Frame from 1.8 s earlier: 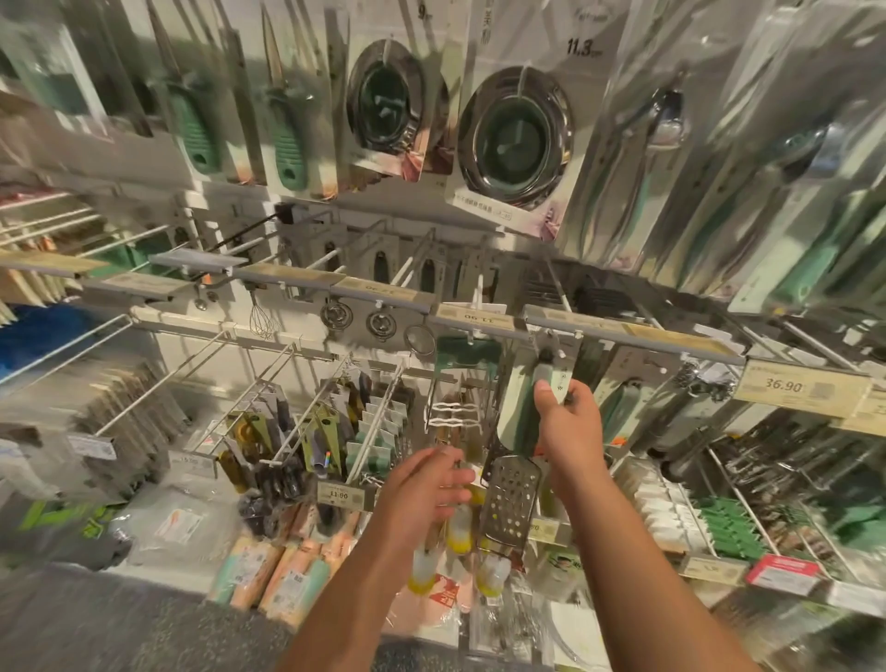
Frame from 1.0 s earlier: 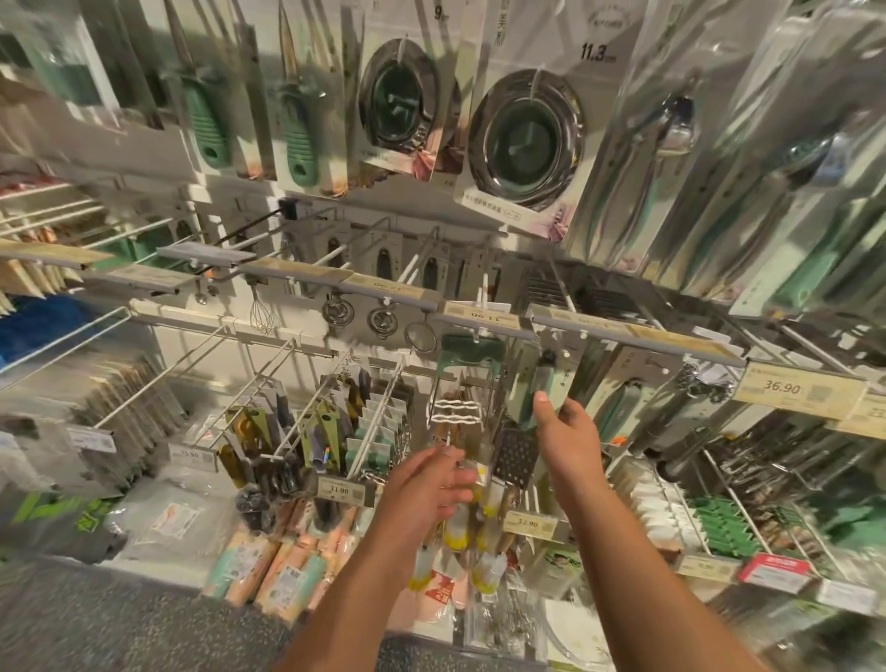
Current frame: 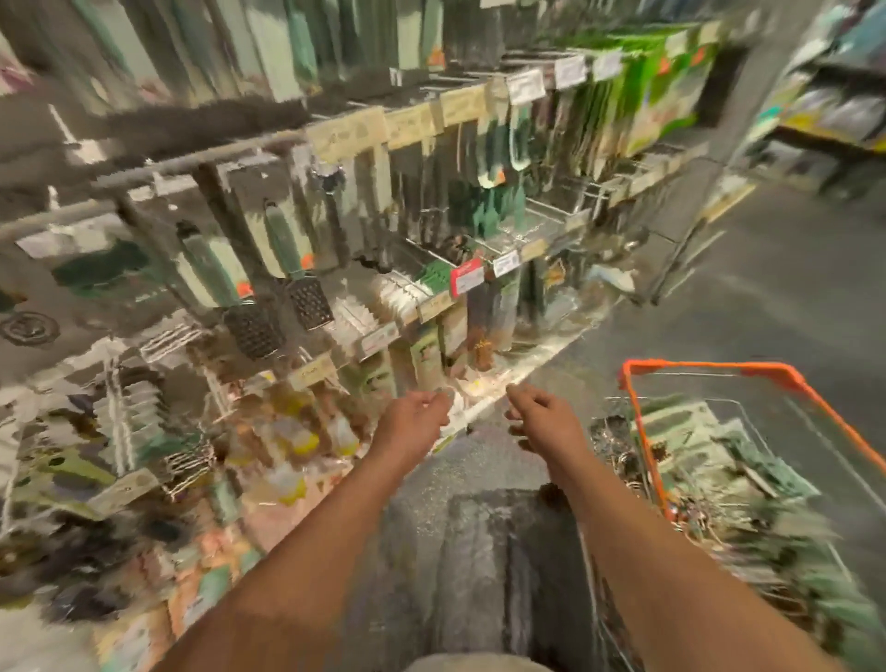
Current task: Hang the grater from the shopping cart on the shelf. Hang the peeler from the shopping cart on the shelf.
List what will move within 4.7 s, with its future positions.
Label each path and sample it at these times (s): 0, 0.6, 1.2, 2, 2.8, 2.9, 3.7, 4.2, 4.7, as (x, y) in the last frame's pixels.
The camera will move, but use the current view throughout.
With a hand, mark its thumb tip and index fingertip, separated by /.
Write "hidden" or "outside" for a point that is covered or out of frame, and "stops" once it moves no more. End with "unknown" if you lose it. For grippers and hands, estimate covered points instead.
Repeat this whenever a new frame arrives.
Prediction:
green-topped wire utensil on card: hidden hidden (803, 634) (803, 634) (830, 631) (833, 633) (838, 469) (703, 322) (441, 301)
green-topped wire utensil on card: hidden hidden (790, 596) (790, 596) (810, 599) (810, 597) (799, 447) (668, 320) (408, 324)
green-topped wire utensil on card: hidden hidden (765, 580) (765, 580) (781, 585) (782, 584) (770, 447) (637, 328) (391, 337)
left hand: (452, 385)/(451, 400) (728, 477)/(718, 496) (742, 507)/(731, 515) (825, 628)/(784, 555) (794, 607)/(790, 572) (799, 607)/(798, 576) (824, 465)/(789, 436) (720, 305)/(667, 319) (422, 306)/(401, 318)
right hand: (507, 385)/(506, 402) (778, 526)/(764, 543) (789, 601)/(769, 614) (822, 654)/(799, 664) (865, 656)/(840, 647) (875, 658)/(812, 635) outside/(852, 479) (724, 314)/(702, 323) (458, 270)/(443, 287)

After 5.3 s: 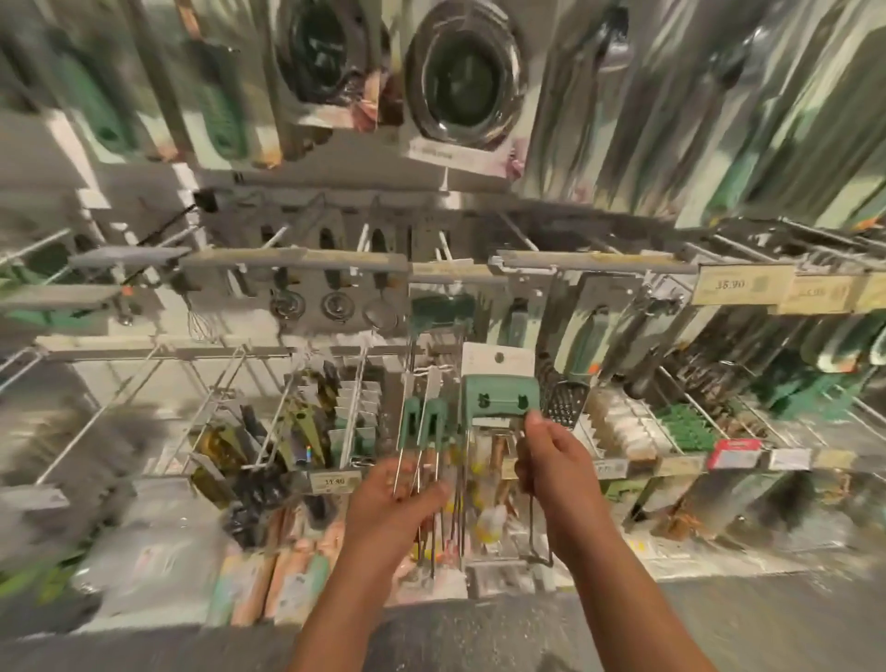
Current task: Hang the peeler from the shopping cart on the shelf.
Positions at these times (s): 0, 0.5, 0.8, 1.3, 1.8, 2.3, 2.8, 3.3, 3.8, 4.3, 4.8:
green-topped wire utensil on card: (501, 450) (463, 417) (463, 394) (445, 371) (454, 352) (454, 352) hidden hidden hidden hidden hidden
green-topped wire utensil on card: (433, 464) (376, 438) (372, 423) (370, 420) (417, 433) (438, 431) (473, 405) (471, 383) (448, 354) (462, 340) (462, 340)
green-topped wire utensil on card: (408, 461) (341, 439) (332, 425) (327, 423) (365, 433) (371, 426) (359, 429) (366, 419) (367, 424) (401, 428) (428, 420)
left hand: (457, 482)/(428, 456) (388, 443)/(358, 434) (378, 424)/(349, 420) (366, 421)/(340, 415) (394, 429)/(392, 433) (399, 430)/(389, 446) (362, 420)/(371, 437) (358, 416)/(370, 441) (354, 418)/(367, 444) (391, 422)/(395, 432) (405, 417)/(417, 403)
right hand: (528, 411)/(530, 450) (491, 372)/(492, 414) (487, 355)/(482, 389) (460, 335)/(461, 354) (434, 380)/(421, 388) (440, 380)/(440, 412) (476, 361)/(467, 374) (471, 335)/(474, 351) (454, 311)/(465, 325) (431, 371)/(416, 390) (452, 373)/(438, 388)

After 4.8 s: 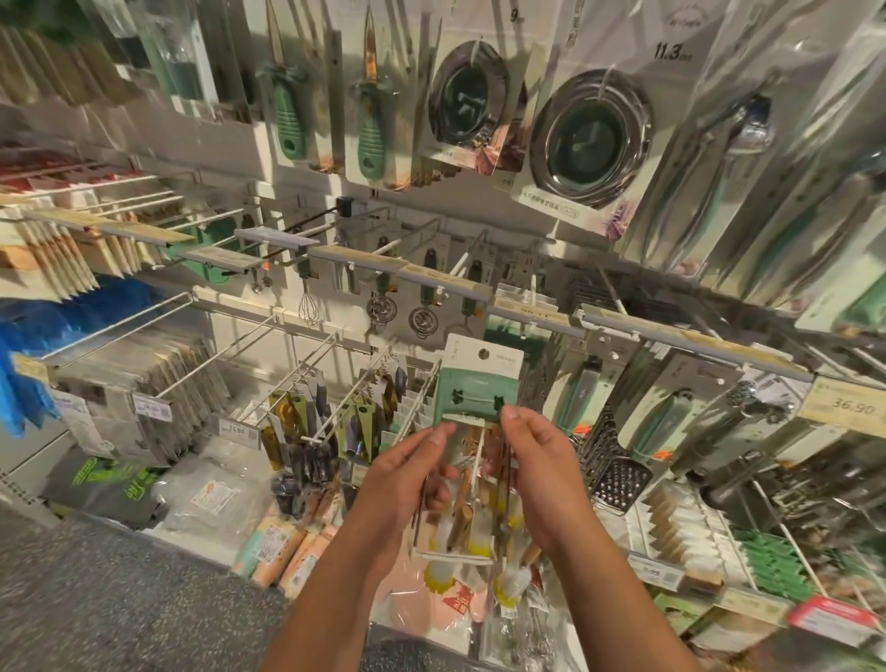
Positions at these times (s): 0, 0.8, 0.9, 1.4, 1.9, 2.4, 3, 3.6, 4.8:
green-topped wire utensil on card: (468, 446) (499, 405) (499, 393) (502, 386) (502, 386) hidden hidden hidden hidden
left hand: (445, 434)/(461, 426) (453, 433)/(458, 412) (447, 434)/(455, 414) (491, 468)/(498, 468) outside outside outside outside unknown
right hand: (502, 407)/(486, 419) (533, 358)/(521, 380) (531, 353)/(518, 377) (543, 465)/(535, 485) outside outside unknown

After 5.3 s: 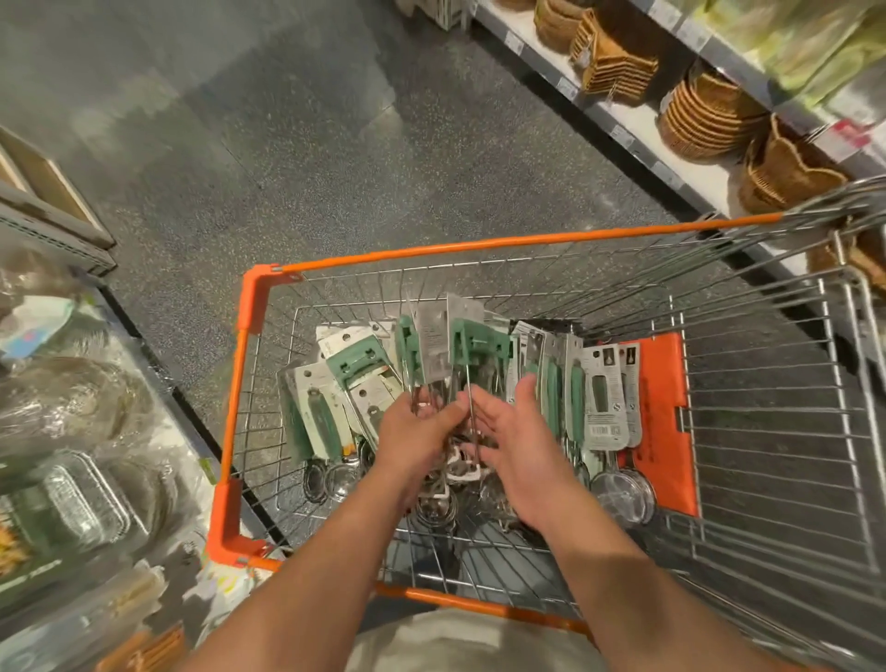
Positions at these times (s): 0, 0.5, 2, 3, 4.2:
green-topped wire utensil on card: (479, 388) (476, 404) (456, 483) outside hidden
green-topped wire utensil on card: hidden (436, 399) (421, 436) outside hidden
green-topped wire utensil on card: (436, 388) (389, 394) (385, 411) outside hidden
green-topped wire utensil on card: (411, 385) (363, 403) (351, 419) outside hidden
left hand: (469, 404)/(445, 397) (440, 422)/(419, 413) (434, 473)/(405, 441) outside unknown
right hand: (525, 373)/(464, 389) (544, 364)/(491, 385) (490, 472)/(438, 499) outside unknown

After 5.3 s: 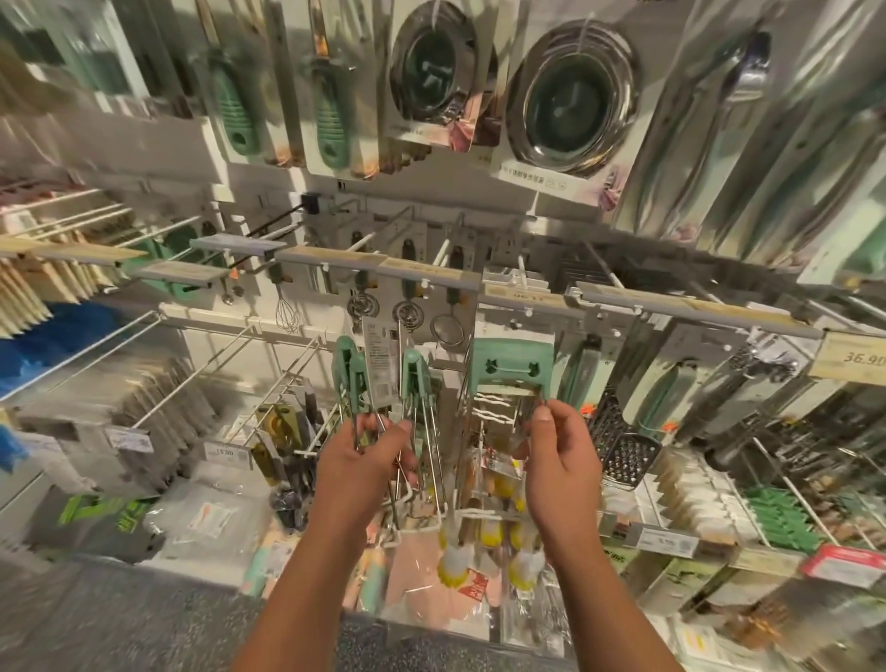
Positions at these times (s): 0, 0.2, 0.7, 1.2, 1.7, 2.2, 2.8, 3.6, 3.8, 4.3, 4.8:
green-topped wire utensil on card: (507, 416) (503, 407) (495, 373) (498, 370) (498, 370) hidden hidden hidden hidden hidden hidden
green-topped wire utensil on card: (419, 423) (428, 427) (433, 442) (426, 439) (431, 445) (476, 436) (487, 397) (476, 378) stops
green-topped wire utensil on card: (385, 416) (392, 417) (391, 433) (376, 440) (372, 444) (379, 447) (386, 432) (401, 440) (402, 445) (382, 450) (414, 469)
green-topped wire utensil on card: (354, 416) (360, 415) (362, 432) (350, 437) (353, 441) (358, 443) (362, 428) (373, 440) (373, 443) (355, 435) (367, 435)
left hand: (408, 422)/(401, 430) (409, 418)/(403, 424) (410, 432)/(405, 434) (405, 443)/(402, 443) (408, 443)/(407, 443) (406, 448)/(406, 447) (411, 432)/(407, 437) (408, 440)/(417, 442) (411, 444)/(421, 442) (389, 428)/(431, 439) (377, 443)/(442, 451)
right hand: (541, 409)/(530, 403) (538, 398)/(535, 391) (511, 364)/(520, 372) (462, 424)/(438, 444) (479, 449)/(465, 444) (533, 455)/(534, 433) (528, 414)/(537, 397) (439, 424)/(428, 436) (428, 435)/(409, 445) (417, 449)/(403, 440) (412, 446)/(415, 471)

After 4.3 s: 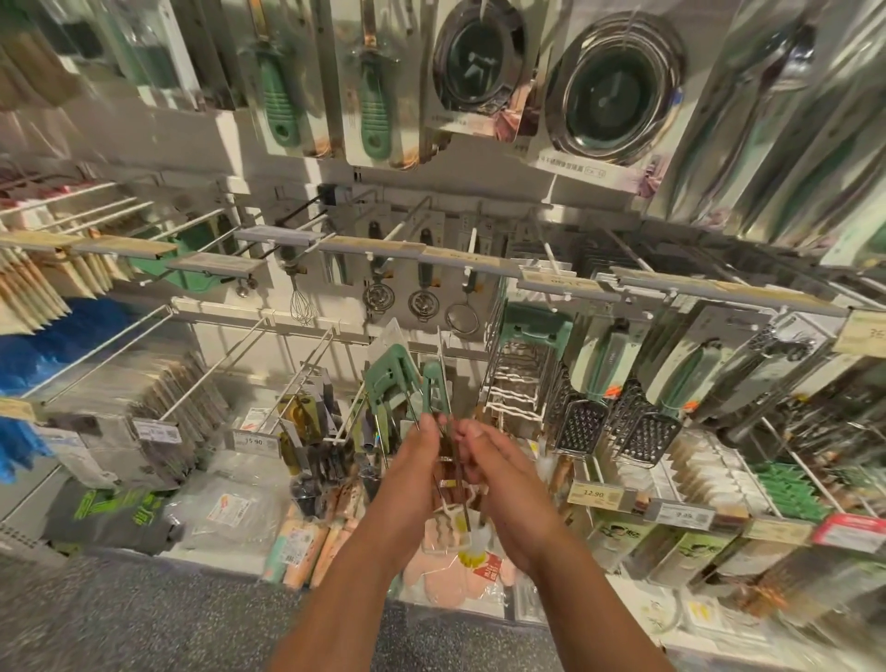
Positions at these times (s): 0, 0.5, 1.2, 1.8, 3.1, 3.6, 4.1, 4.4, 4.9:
green-topped wire utensil on card: (440, 430) (470, 447) (503, 452) (521, 472) (551, 396) (533, 371) (541, 344) (541, 344) hidden
green-topped wire utensil on card: (401, 418) (416, 418) (408, 425) (439, 412) (460, 395) (454, 386) (468, 403) (483, 418) (533, 413)
left hand: (436, 411)/(473, 420) (430, 424)/(484, 432) (419, 426)/(446, 426) (450, 414)/(475, 420) (483, 397)/(498, 404) (479, 393)/(487, 405) (489, 446)/(496, 423) (503, 448)/(518, 462) (465, 418)/(490, 427)
right hand: (465, 429)/(446, 422) (457, 427)/(459, 451) (541, 439)/(524, 444) (547, 435)/(531, 465) (585, 365)/(568, 371) (562, 325)/(559, 336) (482, 359)/(486, 368) (482, 375)/(507, 396) (555, 380)/(553, 377)

